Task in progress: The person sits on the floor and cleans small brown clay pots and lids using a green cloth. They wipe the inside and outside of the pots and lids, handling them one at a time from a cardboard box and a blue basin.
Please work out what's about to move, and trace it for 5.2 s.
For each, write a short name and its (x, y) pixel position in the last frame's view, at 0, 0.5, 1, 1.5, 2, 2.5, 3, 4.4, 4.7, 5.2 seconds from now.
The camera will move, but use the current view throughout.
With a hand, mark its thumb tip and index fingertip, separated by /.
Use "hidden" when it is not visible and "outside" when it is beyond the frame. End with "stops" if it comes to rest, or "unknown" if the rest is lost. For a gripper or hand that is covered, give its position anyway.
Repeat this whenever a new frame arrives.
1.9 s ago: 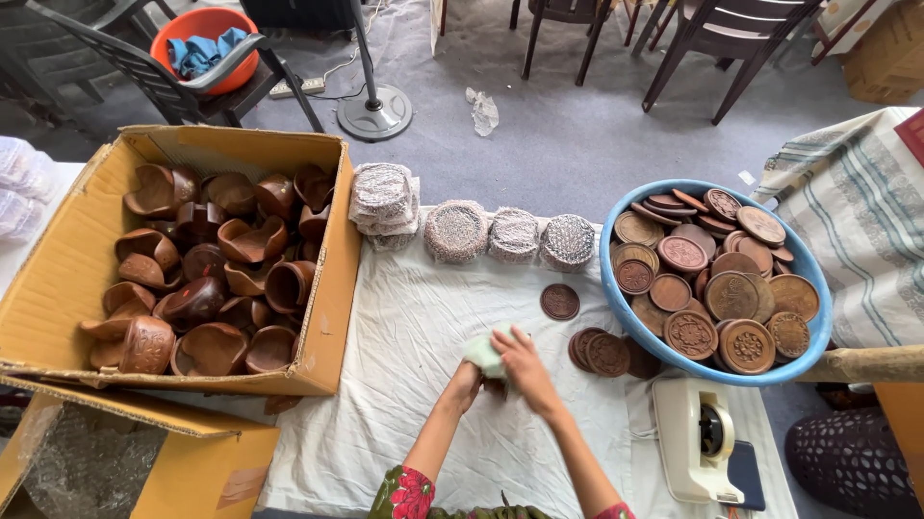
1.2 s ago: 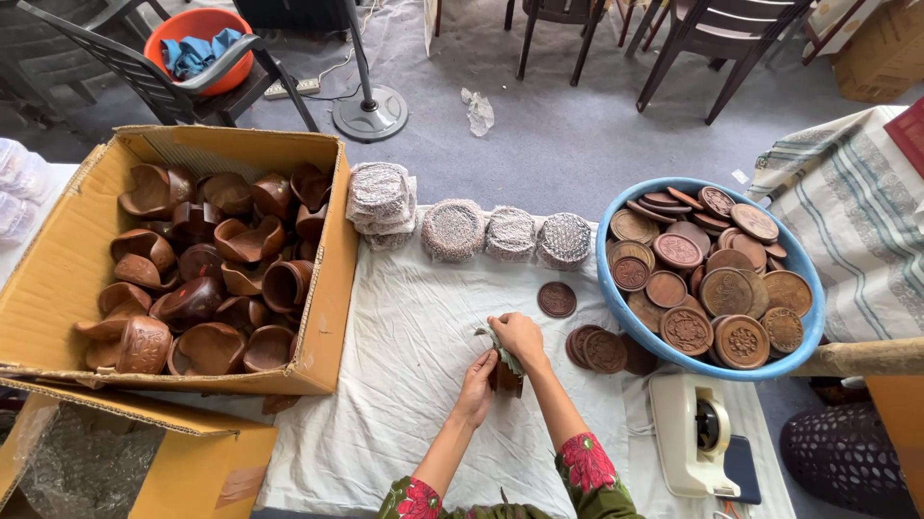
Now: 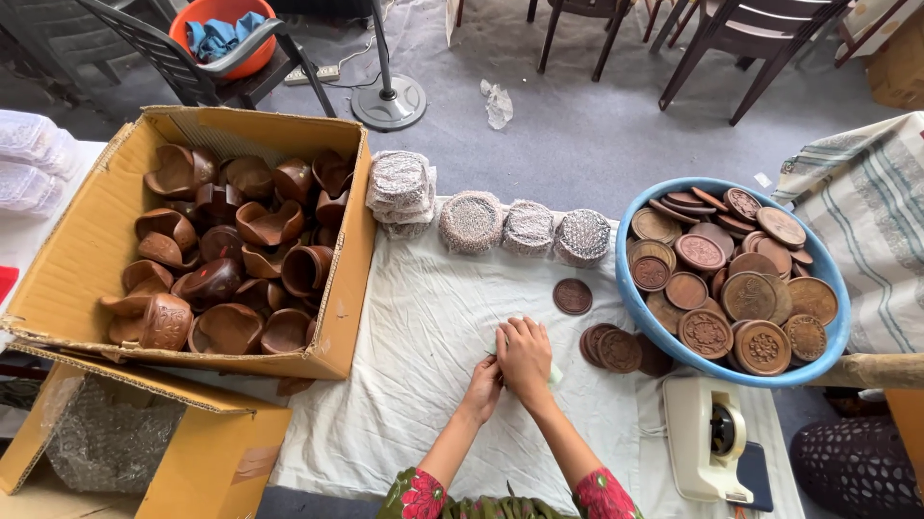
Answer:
round brown clay pot: (508, 375) (515, 360) (522, 370) (517, 370) (520, 367) (523, 370) (515, 356) (518, 387) (504, 374) (515, 359)
green cloth: (546, 372) (511, 356) (518, 350) (507, 327) (509, 377) (528, 353) (527, 340) (534, 358) (546, 391) (520, 358)
left hand: (502, 355)/(512, 352) (496, 357)/(515, 351) (521, 373)/(524, 372) (524, 389)/(520, 381) (505, 344)/(520, 355) (529, 390)/(535, 390) (519, 377)/(528, 370) (514, 351)/(518, 368) (458, 325)/(497, 335) (516, 355)/(499, 330)
right hand: (498, 331)/(503, 324) (502, 364)/(508, 338) (507, 313)/(517, 320) (507, 334)/(512, 320) (511, 397)/(508, 370) (528, 336)/(531, 326) (529, 346)/(536, 326) (538, 346)/(521, 354) (552, 351)/(527, 343) (521, 359)/(542, 329)

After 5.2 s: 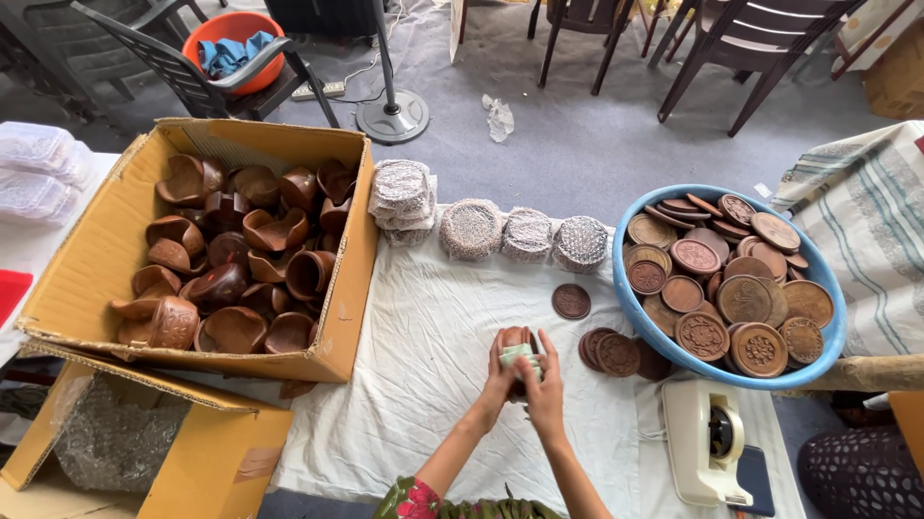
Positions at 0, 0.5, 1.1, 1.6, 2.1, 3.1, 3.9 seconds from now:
round brown clay pot: (515, 360) (498, 380) (511, 363) (521, 392) (520, 351) (523, 371) (524, 360)
green cloth: (520, 359) (513, 412) (540, 383) (548, 404) (509, 369) (530, 434) (509, 382)
left hand: (516, 356)/(500, 332) (472, 346)/(505, 356) (523, 411)/(535, 388) (489, 362)/(511, 369) (488, 346)/(521, 349) (553, 395)/(537, 385) (484, 339)/(513, 336)
right hand: (521, 360)/(542, 331) (506, 417)/(514, 385) (548, 346)/(533, 342) (557, 363)/(541, 356) (510, 384)/(515, 354) (540, 373)/(513, 362) (503, 406)/(512, 366)

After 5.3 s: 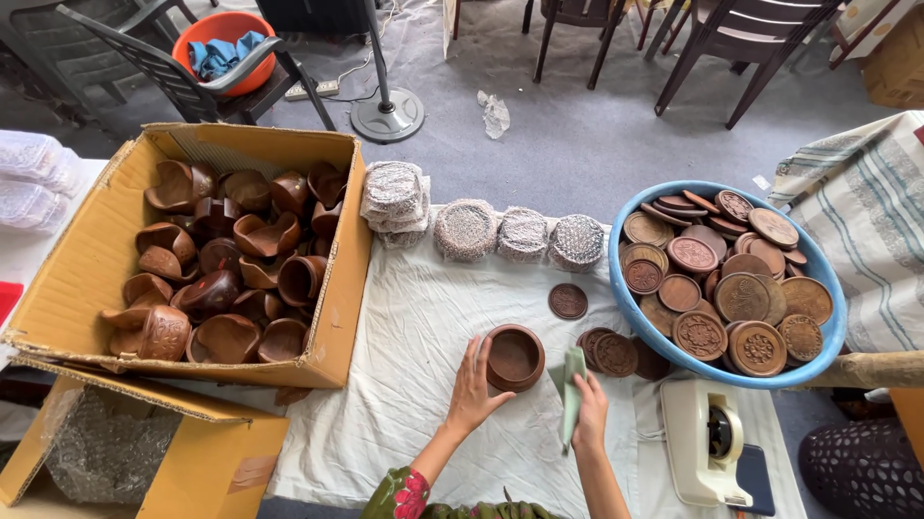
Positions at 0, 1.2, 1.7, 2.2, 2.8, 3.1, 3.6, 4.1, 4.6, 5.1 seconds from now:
green cloth: (567, 389) (506, 344) (510, 338) (501, 357) (491, 353) (493, 356) (496, 347) (513, 355) (382, 339) (389, 337)
left hand: (515, 396)/(486, 338) (522, 385)/(483, 329) (520, 385)/(482, 330) (524, 389)/(481, 329) (518, 387)/(483, 330) (517, 384)/(482, 330) (522, 387)/(479, 328) (493, 364)/(494, 342) (408, 361)/(368, 354) (510, 384)/(503, 342)
right hand: (580, 377)/(578, 368) (509, 372)/(495, 355) (513, 355)/(513, 356) (511, 364)/(505, 360) (498, 354)/(497, 346) (507, 360)/(512, 357) (504, 348)/(504, 337) (516, 355)/(513, 346) (539, 379)/(542, 361) (523, 387)/(529, 366)

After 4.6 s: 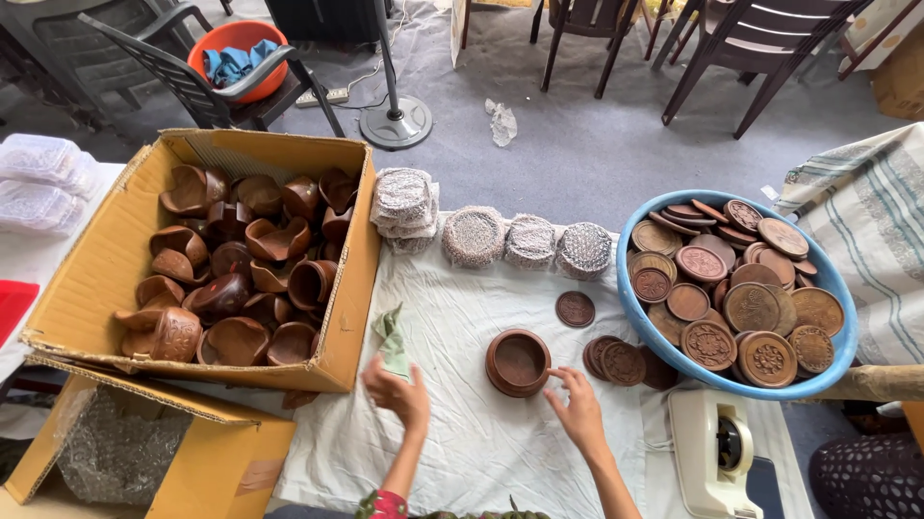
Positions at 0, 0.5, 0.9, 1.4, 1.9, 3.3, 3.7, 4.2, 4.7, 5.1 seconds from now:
green cloth: (390, 343) (396, 341) (396, 341) (396, 341) (396, 341) (514, 347) (529, 368) (527, 407) (504, 384) (488, 389)
carved brown clay lid: (622, 363) (622, 363) (622, 363) (599, 367) (584, 381) (528, 387) (527, 387) (527, 387) (515, 375) (506, 365)
left hand: (414, 365)/(375, 357) (516, 393)/(511, 350) (504, 406)/(476, 355) (503, 398)/(483, 358) (478, 380)/(460, 354) (505, 385)/(520, 370) (516, 403)/(533, 386) (527, 372)/(527, 349) (486, 361)/(531, 358) (479, 362)/(522, 352)
right hand: (546, 389)/(549, 371) (530, 396)/(536, 375) (543, 390)/(570, 348) (595, 395)/(595, 363) (584, 403)/(585, 381) (549, 381)/(528, 365) (541, 371)/(582, 347) (549, 376)/(532, 374) (504, 395)/(513, 376) (485, 411)/(490, 364)

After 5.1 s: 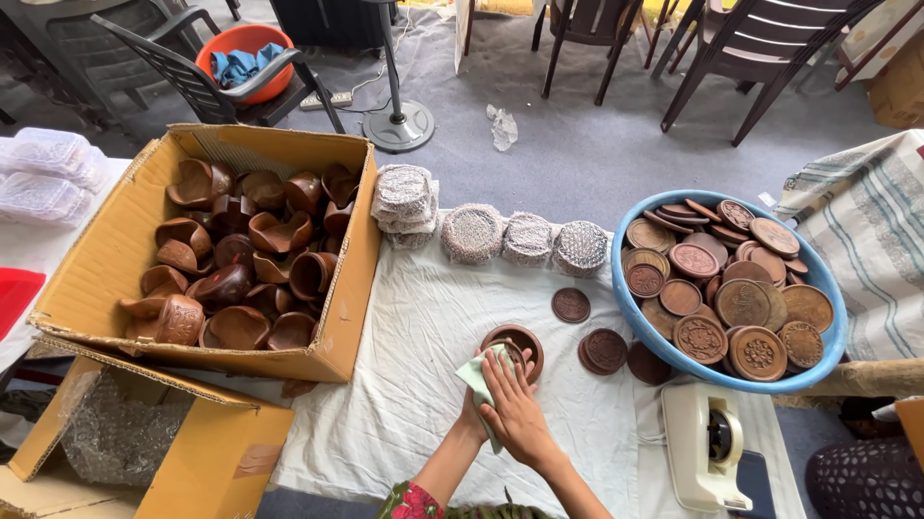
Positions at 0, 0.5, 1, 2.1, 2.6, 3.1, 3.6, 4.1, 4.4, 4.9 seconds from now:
green cloth: (482, 381) (485, 386) (526, 392) (497, 383) (520, 377) (515, 367) (520, 388) (523, 392) (541, 386) (495, 368)
carved brown clay lid: (501, 359) (499, 360) (510, 394) (489, 363) (496, 387) (503, 386) (506, 392) (515, 392) (513, 386) (519, 384)
left hand: (474, 357)/(517, 347) (476, 357)/(517, 347) (478, 359)/(524, 356) (466, 344)/(489, 331) (483, 359)/(516, 356) (494, 362)/(526, 353) (493, 365)/(518, 349) (498, 376)/(500, 357) (493, 369)/(510, 360) (475, 362)/(507, 358)
right hand: (479, 401)/(485, 356) (484, 394)/(494, 351) (542, 372)/(530, 366) (501, 369)/(506, 353) (530, 370)/(536, 355) (507, 393)/(508, 356) (515, 420)/(519, 377) (516, 403)/(514, 376) (535, 382)/(533, 378) (488, 397)/(487, 357)

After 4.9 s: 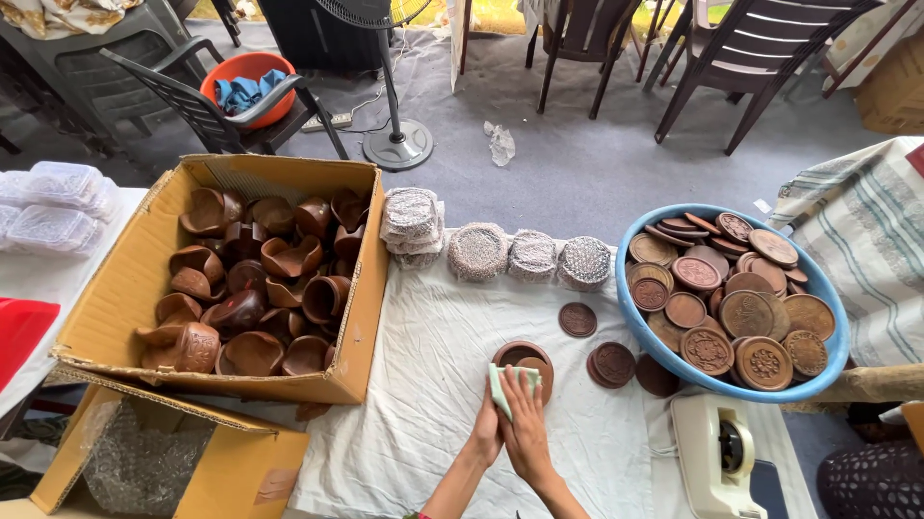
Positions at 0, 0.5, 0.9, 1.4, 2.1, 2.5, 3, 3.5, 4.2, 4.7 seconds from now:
green cloth: (508, 385) (546, 379) (549, 398) (592, 408) (587, 421) (588, 422) (587, 422) (585, 422) (596, 423) (646, 447)
carved brown clay lid: (532, 399) (537, 396) (530, 400) (525, 374) (522, 371) (525, 374) (523, 371) (530, 363) (570, 363) (616, 357)
left hand: (487, 379)/(518, 373) (552, 418)/(545, 385) (544, 427)/(518, 363) (538, 406)/(513, 349) (542, 411)/(527, 381) (525, 395)/(522, 360) (527, 381)/(532, 363) (530, 371)/(547, 353) (571, 371)/(591, 365) (611, 393)/(625, 357)
right hand: (502, 414)/(500, 374) (561, 370)/(551, 365) (544, 388)/(537, 384) (605, 392)/(596, 394) (596, 406)/(589, 403) (598, 407)/(592, 403) (596, 405)/(590, 402) (593, 407)/(588, 404) (601, 409)/(597, 406) (654, 435)/(648, 433)

